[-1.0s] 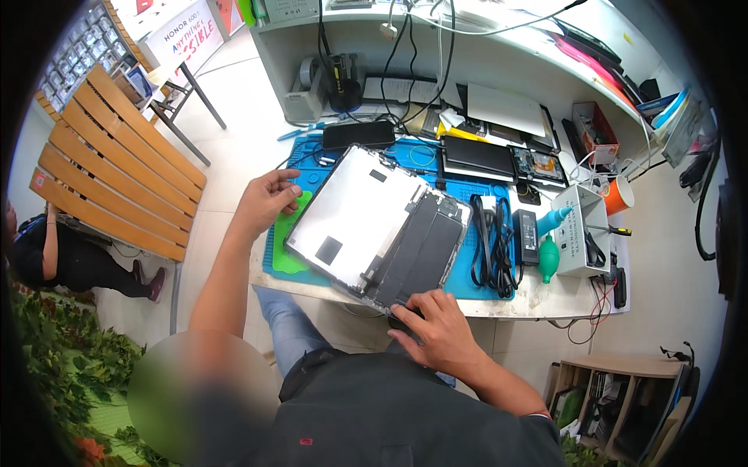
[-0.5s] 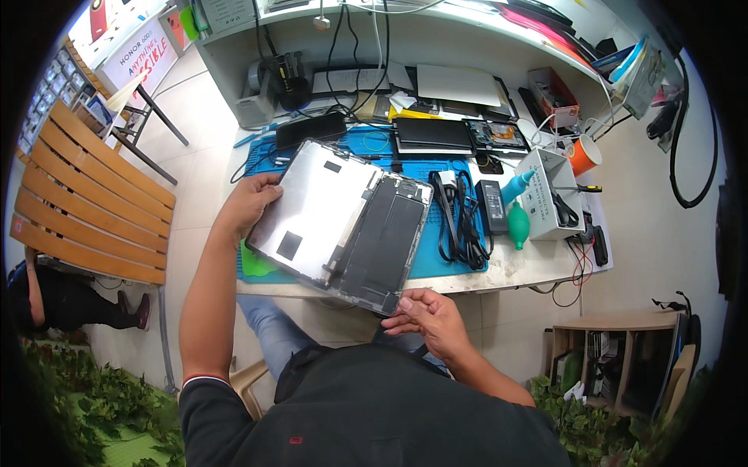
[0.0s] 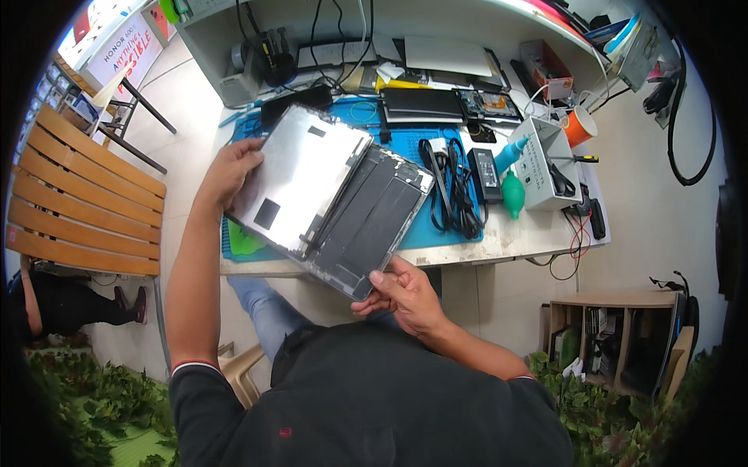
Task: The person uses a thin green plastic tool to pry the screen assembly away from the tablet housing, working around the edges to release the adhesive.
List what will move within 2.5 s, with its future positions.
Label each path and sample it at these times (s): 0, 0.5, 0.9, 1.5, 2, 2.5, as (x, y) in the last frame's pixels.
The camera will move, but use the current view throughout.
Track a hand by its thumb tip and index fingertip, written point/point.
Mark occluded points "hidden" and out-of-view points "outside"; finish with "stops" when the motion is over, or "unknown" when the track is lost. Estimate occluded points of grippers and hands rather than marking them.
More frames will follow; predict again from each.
coiled black power cord: (451, 188) (451, 188) (451, 188) (451, 188) (462, 178) (458, 176)
left hand: (259, 154)/(265, 145) (267, 141)/(273, 130) (273, 143)/(280, 133) (281, 134)/(280, 126) stops
right hand: (376, 272)/(364, 264) (358, 277)/(352, 287) (360, 296)/(365, 278) (392, 266)/(407, 219) (429, 226)/(443, 200) (446, 213)/(457, 199)

